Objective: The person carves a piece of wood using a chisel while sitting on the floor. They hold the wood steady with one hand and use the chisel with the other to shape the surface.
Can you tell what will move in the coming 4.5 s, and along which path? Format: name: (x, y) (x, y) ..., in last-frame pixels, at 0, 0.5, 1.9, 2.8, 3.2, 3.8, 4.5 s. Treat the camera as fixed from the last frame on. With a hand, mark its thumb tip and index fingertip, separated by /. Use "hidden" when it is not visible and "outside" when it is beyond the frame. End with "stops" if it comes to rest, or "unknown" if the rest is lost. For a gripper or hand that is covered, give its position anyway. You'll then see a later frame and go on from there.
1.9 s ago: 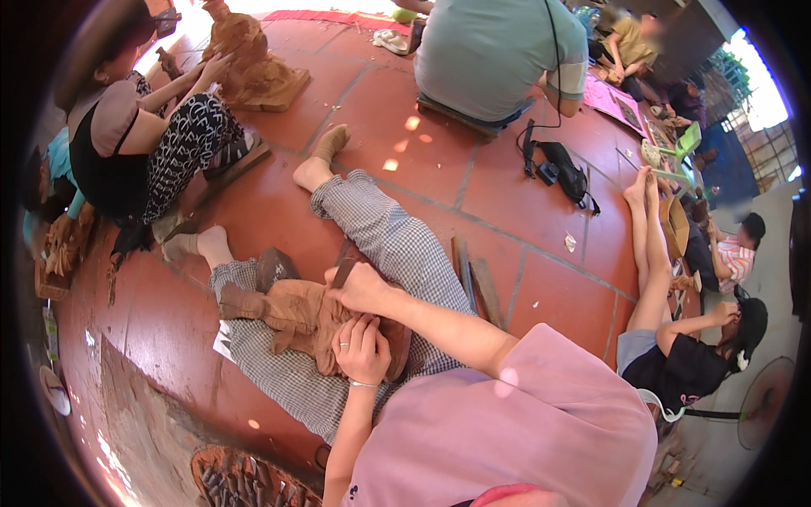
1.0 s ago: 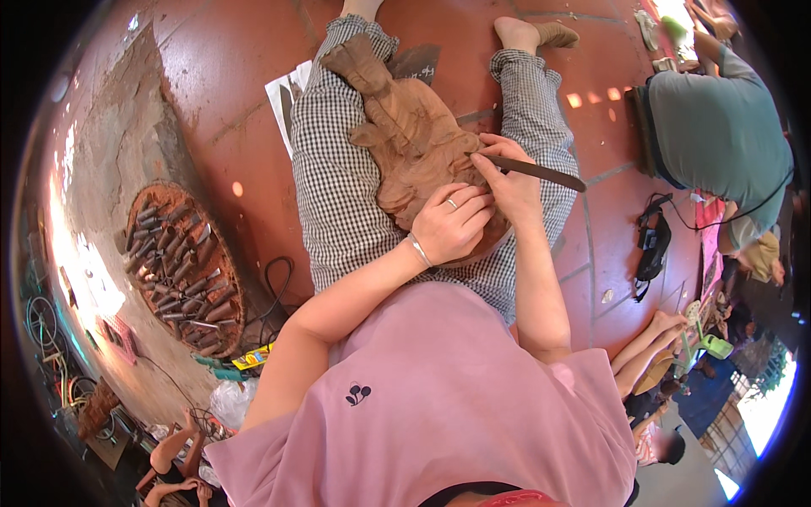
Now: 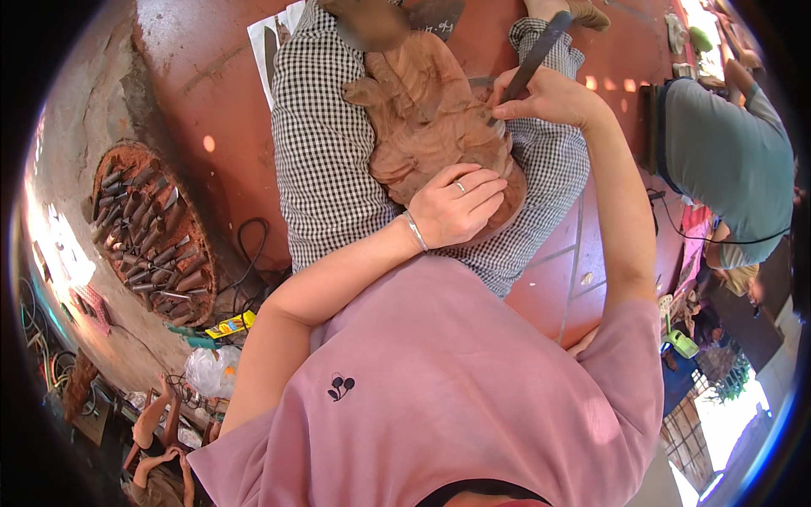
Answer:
flat metal chisel: (532, 61) (524, 60) (522, 55) (522, 68) (532, 71) (570, 136) (560, 126)
right hand: (496, 111)/(499, 104) (498, 107)/(499, 103) (493, 100)/(497, 100) (491, 111)/(497, 109) (494, 110)/(501, 107) (504, 123)/(511, 122) (499, 121)/(505, 119)

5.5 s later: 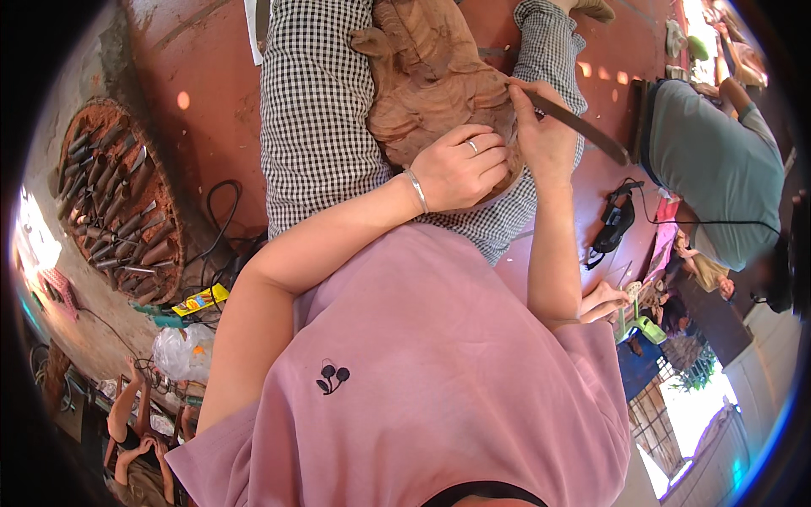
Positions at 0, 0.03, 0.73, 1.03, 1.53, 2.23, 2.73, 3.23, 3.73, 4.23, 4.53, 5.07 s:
carved wooden statue: (431, 76) (431, 76) (432, 76) (433, 82) (451, 69) (458, 78) (460, 78) (459, 83) (461, 84) stops
flat metal chisel: (570, 120) (565, 123) (545, 119) (549, 130) (618, 130) (669, 163) (562, 129) (569, 119) stops
left hand: (491, 172)/(500, 163) (491, 172)/(500, 164) (485, 184)/(495, 178) (483, 185)/(488, 177) (466, 167)/(479, 167) (451, 156)/(463, 156) (450, 154)/(464, 153) (451, 151)/(465, 152) (451, 153)/(464, 153) (454, 153)/(469, 155) stops
right hand: (503, 95)/(510, 92) (502, 93)/(509, 91) (487, 97)/(496, 97) (492, 100)/(501, 96) (590, 97)/(587, 100) (666, 161)/(679, 166) (577, 97)/(578, 94) (578, 91)/(577, 87) stops

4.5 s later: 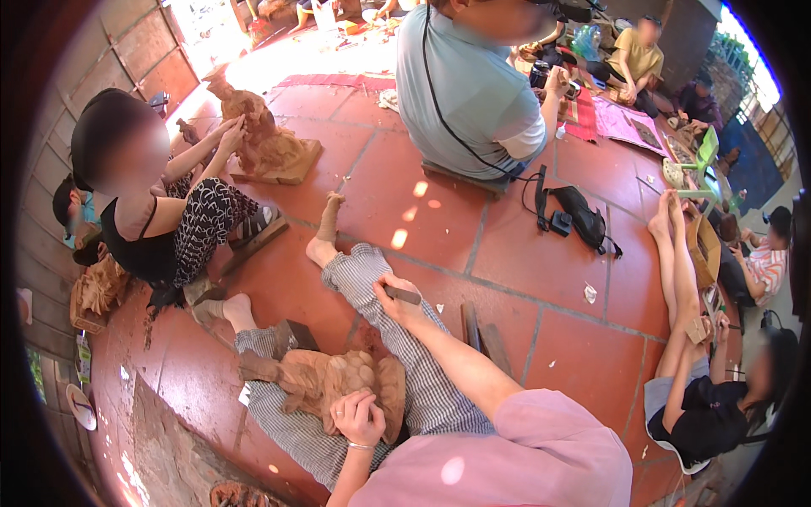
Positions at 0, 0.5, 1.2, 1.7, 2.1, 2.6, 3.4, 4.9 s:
flat metal chisel: (400, 294) (403, 296) (370, 355) (392, 370) (390, 366) (388, 365) (370, 349) (354, 333)
left hand: (370, 405)/(372, 399) (370, 405)/(372, 399) (378, 409)/(378, 400) (397, 416)/(396, 405) (398, 413)/(398, 403) (396, 416)/(397, 405) (405, 412)/(403, 400) (407, 410)/(405, 400)
right hand: (375, 285)/(380, 285) (377, 286)/(382, 286) (335, 364)/(340, 361) (345, 367)/(345, 364) (347, 365)/(347, 360) (345, 365)/(346, 362) (340, 370)/(342, 368) (343, 362)/(346, 355)

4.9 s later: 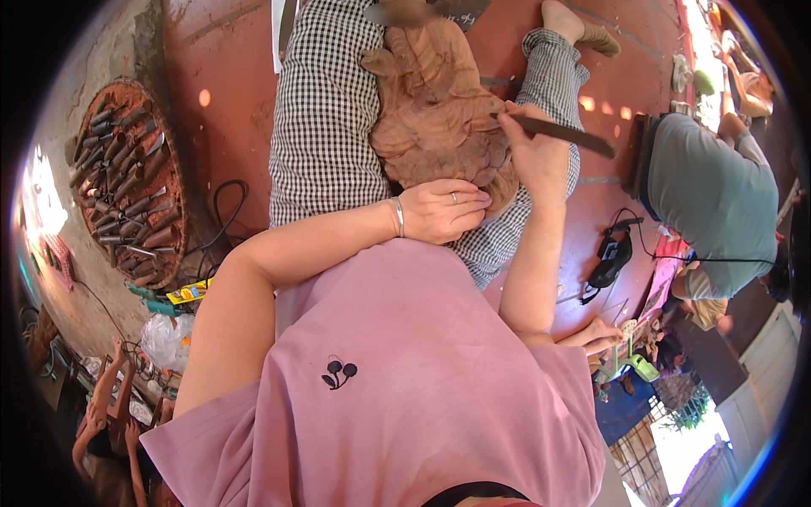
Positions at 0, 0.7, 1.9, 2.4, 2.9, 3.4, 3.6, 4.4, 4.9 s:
flat metal chisel: (558, 131) (560, 94) (574, 143) (555, 163) (565, 155) (537, 154) (549, 144) (537, 152) (543, 134)
right hand: (499, 117)/(508, 116) (507, 107)/(514, 106) (510, 117)/(515, 121) (502, 122)/(510, 124) (504, 123)/(512, 123) (481, 125)/(493, 126) (483, 125)/(495, 125) (479, 128)/(490, 123) (489, 125)/(498, 120)

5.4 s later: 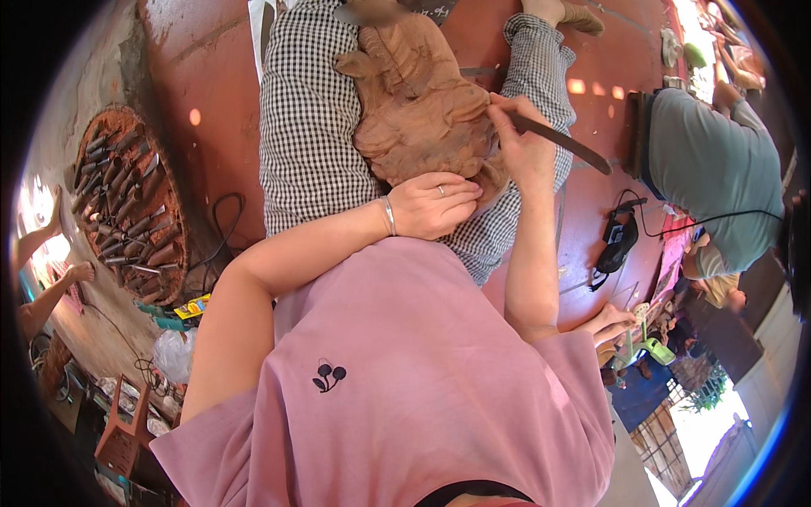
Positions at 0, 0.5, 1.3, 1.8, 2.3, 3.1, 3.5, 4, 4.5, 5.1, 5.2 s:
carved wooden statue: (418, 106) (426, 91) (418, 107) (405, 104) (413, 106) (417, 97) (435, 104) stops
flat metal chisel: (555, 137) (558, 144) (537, 131) (529, 126) (537, 154) (530, 158) (556, 167) (523, 171) (531, 170) (550, 149) (542, 153)
left hand: (461, 209)/(472, 201) (458, 154)/(468, 133) (399, 51)/(396, 35) outside outside (408, 1)/outside (415, 95)/(388, 59) (419, 107)/(413, 84) (414, 112)/(413, 88) stops
right hand: (485, 113)/(491, 110) (522, 110)/(518, 112) (507, 101)/(496, 101) (490, 100)/(480, 103) (500, 125)/(487, 125) (499, 130)/(489, 131) (520, 123)/(511, 122) (472, 144)/(474, 140) (484, 142)/(484, 138) (499, 125)/(492, 122) (491, 132)/(488, 128)

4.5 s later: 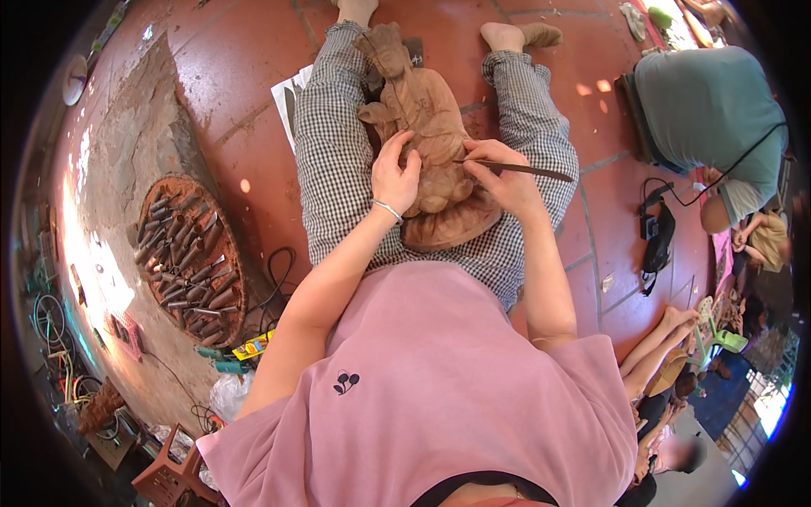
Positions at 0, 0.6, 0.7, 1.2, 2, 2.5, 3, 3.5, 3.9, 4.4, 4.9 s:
flat metal chisel: (517, 169) (530, 146) (524, 152) (526, 134) (513, 160) (510, 179) (509, 185) (502, 185) (504, 182) (534, 172) (519, 135)
right hand: (469, 156)/(470, 154) (478, 140)/(475, 140) (474, 148)/(473, 146) (477, 141)/(472, 144) (472, 155)/(474, 150) (466, 161)/(471, 155) (466, 164)/(469, 156) (463, 163)/(466, 158) (465, 163)/(467, 157) (484, 150)/(483, 150) (463, 148)/(468, 140)

